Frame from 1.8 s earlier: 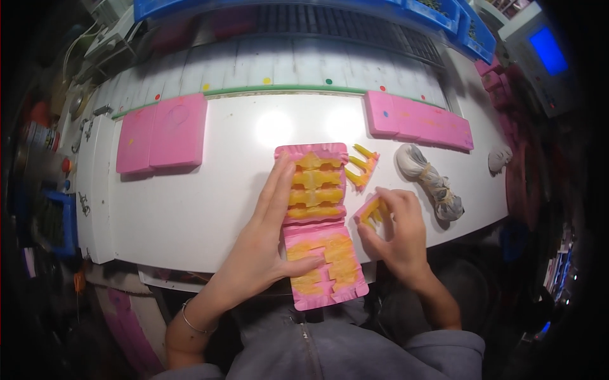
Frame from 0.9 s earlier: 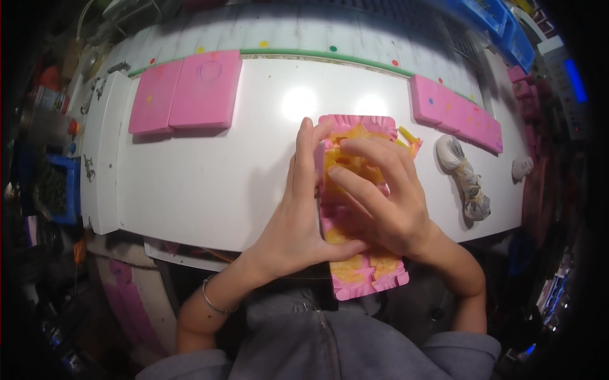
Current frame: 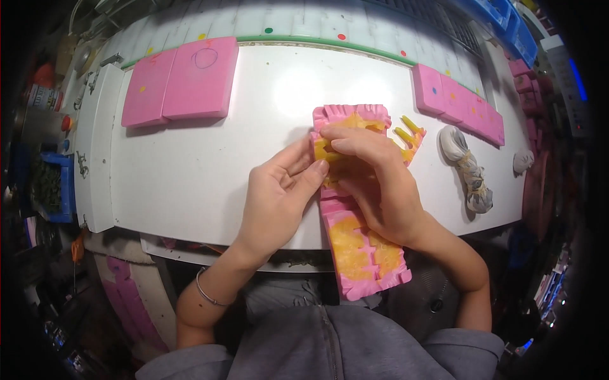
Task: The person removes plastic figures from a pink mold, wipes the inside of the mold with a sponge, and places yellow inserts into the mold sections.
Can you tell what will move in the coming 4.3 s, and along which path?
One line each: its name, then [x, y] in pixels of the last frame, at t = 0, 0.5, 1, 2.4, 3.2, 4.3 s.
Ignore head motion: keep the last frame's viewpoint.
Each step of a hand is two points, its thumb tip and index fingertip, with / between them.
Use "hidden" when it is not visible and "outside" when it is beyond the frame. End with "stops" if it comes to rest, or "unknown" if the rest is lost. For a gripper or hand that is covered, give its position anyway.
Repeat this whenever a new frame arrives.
pink hinged silicone mold: [357, 199] [355, 198] [371, 208] [358, 225] [357, 233] [352, 236]
yellow pronged mold insert: [326, 155] [348, 158] [361, 173] [332, 209] [333, 213] [333, 203]
left hand: [325, 163]/[307, 123] [335, 170]/[331, 150] [343, 177]/[342, 157] [337, 201]/[345, 188] [340, 199]/[339, 177] [345, 288]/[333, 189]
right hand: [341, 181]/[337, 145] [380, 167]/[386, 123] [393, 162]/[413, 130] [372, 190]/[370, 167] [367, 190]/[364, 169] [348, 181]/[357, 147]

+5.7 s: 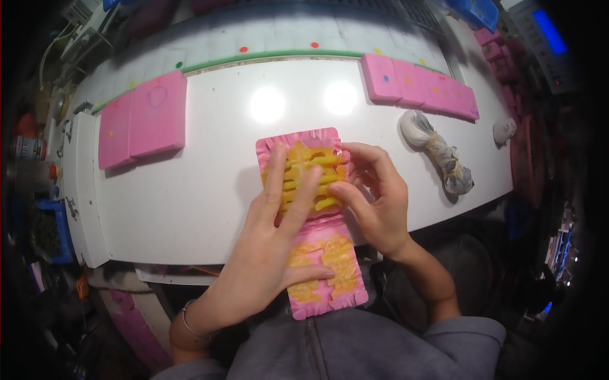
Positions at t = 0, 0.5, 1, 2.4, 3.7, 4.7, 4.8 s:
pink hinged silicone mold: [312, 220] [308, 224] [304, 224] [301, 233] [293, 236] [291, 230] [297, 234]
yellow pronged mold insert: [285, 185] [281, 187] [277, 187] [268, 203] [266, 204] [262, 202] [266, 205]
yellow pronged mold insert: [328, 179] [320, 178] [321, 181] [317, 197] [315, 202] [311, 199] [317, 202]
left hand: [327, 270]/[318, 163] [321, 271]/[325, 203] [317, 270]/[325, 206] [286, 179]/[266, 145] [307, 209]/[288, 165] [311, 206]/[284, 159] [315, 209]/[287, 160]
right hand: [330, 185]/[342, 148] [328, 183]/[336, 140] [338, 172]/[325, 157] [312, 189]/[309, 169] [334, 187]/[318, 180] [331, 186]/[307, 190] [334, 194]/[312, 193]

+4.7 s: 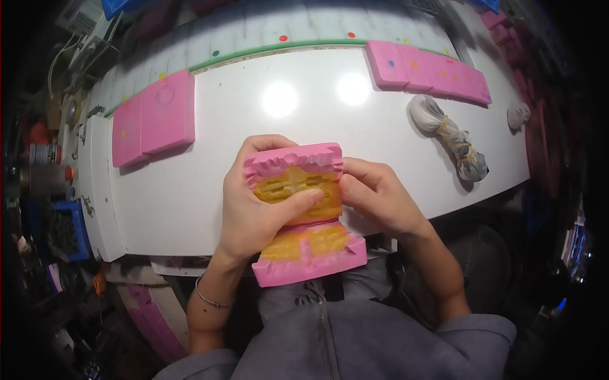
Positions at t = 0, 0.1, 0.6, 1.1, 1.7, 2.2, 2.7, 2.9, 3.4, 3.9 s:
pink hinged silicone mold: [301, 218] [307, 222] [305, 225] [307, 225] [309, 229] [313, 229] [316, 231] [316, 205] [322, 215] [318, 206]
yellow pronged mold insert: [271, 191] [276, 193] [273, 195] [275, 195] [280, 208] [285, 211] hidden hidden hidden hidden
yellow pronged mold insert: [321, 187] [327, 190] [322, 192] [323, 190] [322, 200] [330, 204] hidden hidden hidden hidden
left hand: [320, 194]/[293, 148] [324, 197]/[295, 148] [323, 199]/[294, 159] [321, 201]/[293, 159] [303, 233]/[284, 175] [301, 231]/[292, 201] [306, 224]/[297, 190] [306, 199]/[296, 171] [242, 254]/[289, 148] [315, 239]/[303, 183]
right hand: [341, 173]/[318, 178] [343, 181]/[322, 181] [339, 203]/[338, 193] [332, 214]/[328, 198] [328, 214]/[328, 191] [319, 228]/[312, 193] [323, 216]/[321, 190] [324, 190]/[321, 162] [348, 213]/[355, 199] [345, 215]/[339, 177]

